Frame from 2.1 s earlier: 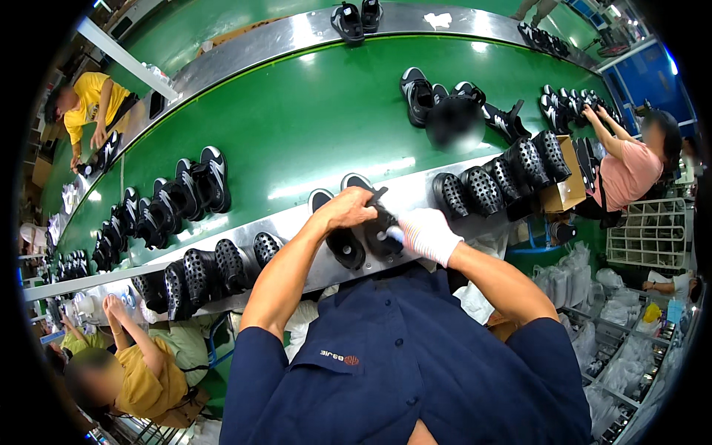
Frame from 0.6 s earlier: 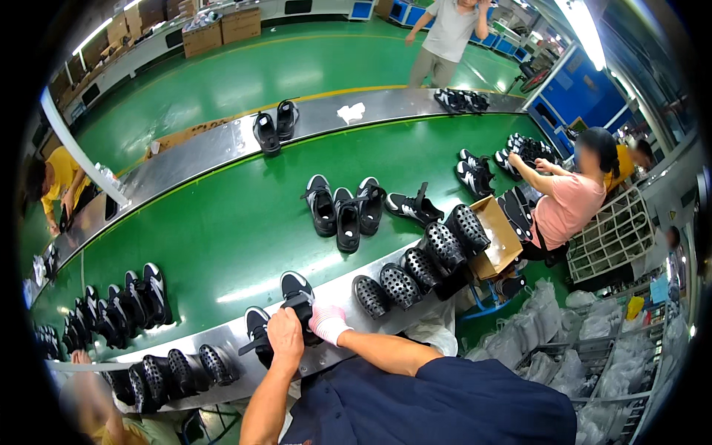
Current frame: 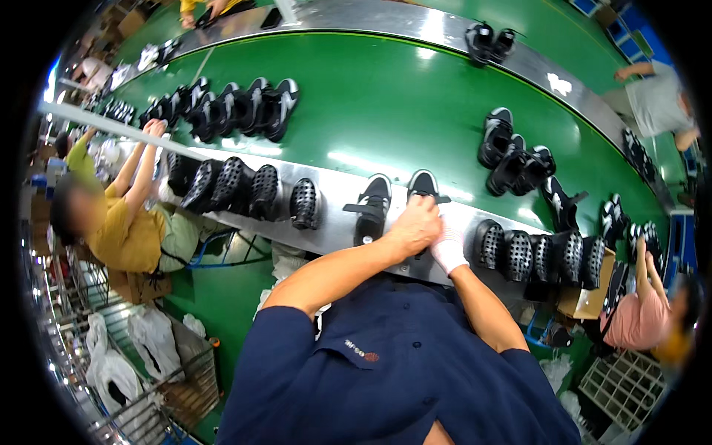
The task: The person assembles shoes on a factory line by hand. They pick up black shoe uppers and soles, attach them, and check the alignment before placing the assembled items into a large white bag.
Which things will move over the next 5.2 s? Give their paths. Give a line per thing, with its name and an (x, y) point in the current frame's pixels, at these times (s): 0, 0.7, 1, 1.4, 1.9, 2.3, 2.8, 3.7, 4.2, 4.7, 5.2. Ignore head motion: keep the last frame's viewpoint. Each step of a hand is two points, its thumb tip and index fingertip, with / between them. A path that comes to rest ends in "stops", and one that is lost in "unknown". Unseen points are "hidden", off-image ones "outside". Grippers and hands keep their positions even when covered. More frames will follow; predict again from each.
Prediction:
black sneaker with strap: (373, 209) (373, 209) (367, 206) (336, 200) (336, 200) (377, 200) (381, 204) (383, 209) (384, 209) (383, 212) (362, 242)
black sneaker with strap: (422, 200) (422, 207) (419, 217) (405, 212) (418, 210) stops
black perforated shoe insert: (265, 191) (265, 191) (265, 191) (258, 183) (373, 256) (385, 259) hidden hidden hidden hidden hidden
left hand: (431, 230)/(428, 224) (411, 234)/(402, 207) (374, 235)/(373, 221) (271, 202)/(252, 192) (379, 225)/(377, 210) (370, 229)/(369, 225) (390, 222)/(394, 210) (375, 226)/(374, 207) (373, 232)/(370, 224) (368, 239)/(356, 222) (343, 259)/(352, 229)
right hand: (425, 227)/(431, 223) (431, 233)/(439, 223) (428, 241)/(446, 239) (401, 232)/(409, 232) (364, 254)/(365, 251) (382, 273)/(405, 276) (396, 238)/(404, 238) (392, 234)/(403, 234) (386, 241)/(394, 242) (379, 239)/(387, 235) (378, 264)/(378, 247)

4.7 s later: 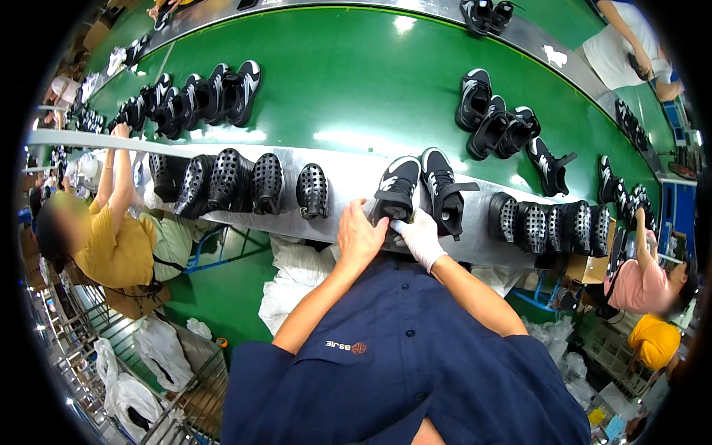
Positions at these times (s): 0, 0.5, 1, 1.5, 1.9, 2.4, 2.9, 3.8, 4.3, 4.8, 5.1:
black sneaker with strap: (396, 194) (387, 232) (380, 249) (372, 255) (360, 199) (373, 186) (373, 192) stops
left hand: (380, 222)/(365, 206) (359, 248)/(365, 216) (354, 251)/(382, 220) (350, 256)/(374, 209) (360, 221)/(347, 208) (372, 209)/(368, 203) (426, 221)/(419, 200) (423, 206)/(409, 213) (429, 207)/(412, 213) (420, 203)/(419, 211) (422, 204)/(421, 212)
right hand: (391, 221)/(398, 216) (404, 253)/(401, 234) (401, 247)/(402, 243) (380, 250)/(385, 249) (387, 221)/(396, 211) (384, 215)/(390, 216) (435, 224)/(445, 219) (453, 202)/(444, 198) (445, 200)/(442, 203) (438, 200)/(435, 205) (432, 204)/(430, 212)

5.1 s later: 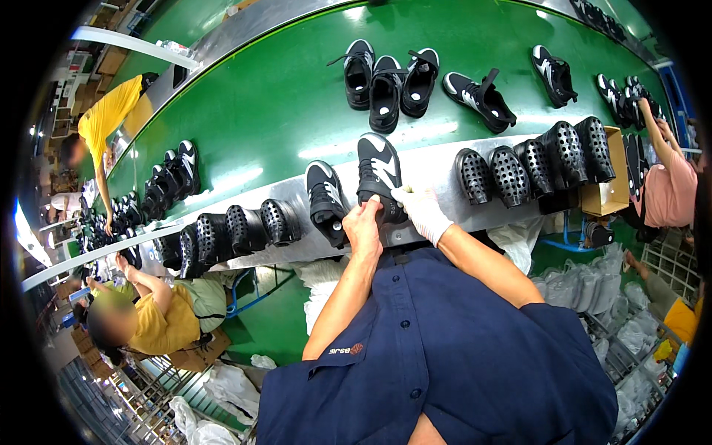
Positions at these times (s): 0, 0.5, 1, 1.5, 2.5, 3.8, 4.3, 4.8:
black sneaker with strap: (326, 202) (326, 202) (325, 200) (297, 163) (230, 150) stops
black sneaker with strap: (380, 176) (384, 170) (373, 181) (331, 145) (258, 130) stops
black sneaker with strap: (358, 73) (358, 73) (358, 73) (358, 73) (326, 96) (335, 188) stops
black sneaker with strap: (385, 93) (385, 93) (385, 93) (385, 93) (362, 93) (365, 168) (375, 162) (384, 163)
black sneaker with strap: (479, 100) (479, 100) (479, 100) (469, 96) (493, 70) stops
left hand: (375, 196)/(378, 204) (382, 194)/(378, 187) (348, 244)/(352, 224) (337, 185)/(327, 177) (378, 135)/(369, 125) (407, 208)/(398, 183) (384, 176)/(384, 169) (389, 182)/(368, 159)
right hand: (390, 191)/(393, 199) (398, 195)/(408, 188) (382, 206)/(392, 207) (482, 119)/(486, 117) (456, 88)/(458, 89) (414, 253)/(432, 244) (390, 195)/(400, 185) (404, 181)/(411, 171)

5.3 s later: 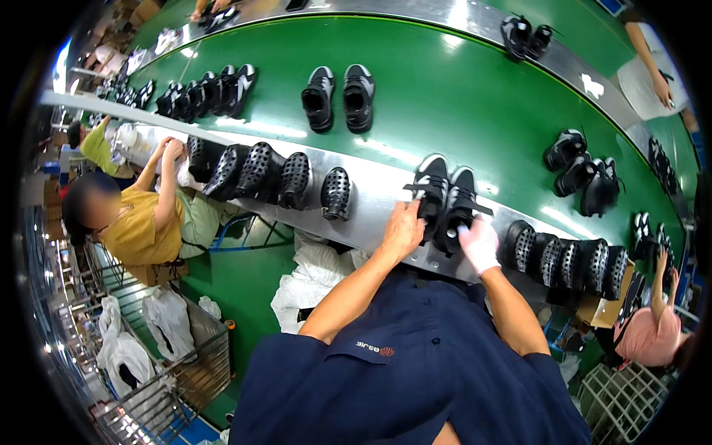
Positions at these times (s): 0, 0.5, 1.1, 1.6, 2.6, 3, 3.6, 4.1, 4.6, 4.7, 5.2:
black sneaker with strap: (429, 192) (432, 194) (432, 194) (434, 185) (419, 189) (423, 180) (418, 176) (419, 183) (363, 98) (357, 92) (357, 92)
black sneaker with strap: (457, 208) (465, 207) (465, 207) (465, 207) (465, 207) (465, 207) (465, 207) (447, 197) (398, 104) (393, 92) (393, 92)
black sneaker with strap: (575, 175) (575, 175) (575, 175) (575, 175) (575, 175) (575, 175) (575, 175) (575, 175) (575, 175) (568, 158) (501, 185)
black sneaker with strap: (564, 149) (564, 149) (564, 149) (564, 149) (564, 149) (564, 149) (564, 149) (564, 149) (564, 149) (564, 149) (475, 172)
black perforated shoe insert: (295, 179) (302, 170) (417, 253) (436, 235) hidden hidden hidden hidden hidden hidden hidden
left hand: (417, 221)/(412, 201) (313, 194)/(293, 184) (417, 219)/(421, 215) (431, 208)/(431, 199) (424, 219)/(431, 186) (415, 199)/(416, 178) (417, 194)/(419, 173) (417, 238)/(431, 224) (388, 148)/(380, 132) (373, 134)/(370, 114) (438, 196)/(435, 171)
right hand: (458, 228)/(471, 223) (411, 230)/(423, 216) (413, 265)/(437, 253) (446, 252)/(458, 255) (432, 222)/(441, 211) (428, 211)/(435, 210) (421, 210)/(429, 212) (447, 225)/(458, 217) (527, 176)/(545, 165) (530, 168)/(549, 154) (452, 220)/(459, 213)

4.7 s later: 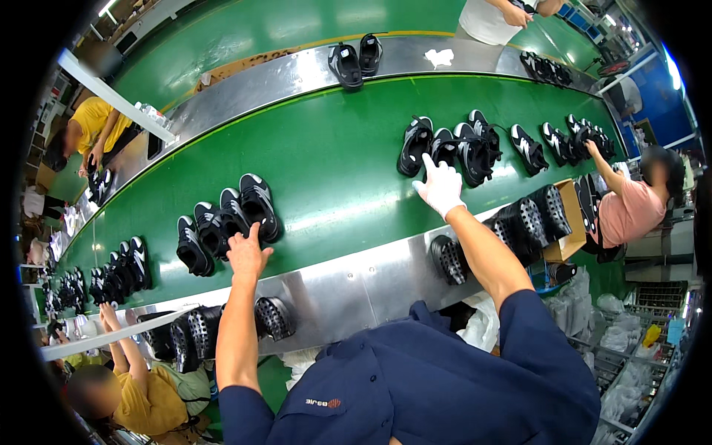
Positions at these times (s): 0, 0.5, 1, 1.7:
black sneaker with strap: (443, 151) (388, 238) (385, 301) (385, 301)
black sneaker with strap: (415, 146) (359, 244) (355, 313) (355, 313)
black perforated shoe insert: hidden (477, 252) (480, 250) (409, 312)
left hand: (267, 250)/(254, 234) (347, 273)/(332, 252) (342, 321)/(323, 317) (414, 296)/(401, 269)
right hand: (415, 184)/(425, 158) (373, 282)/(375, 271) (483, 270)/(501, 258) (416, 336)/(433, 327)

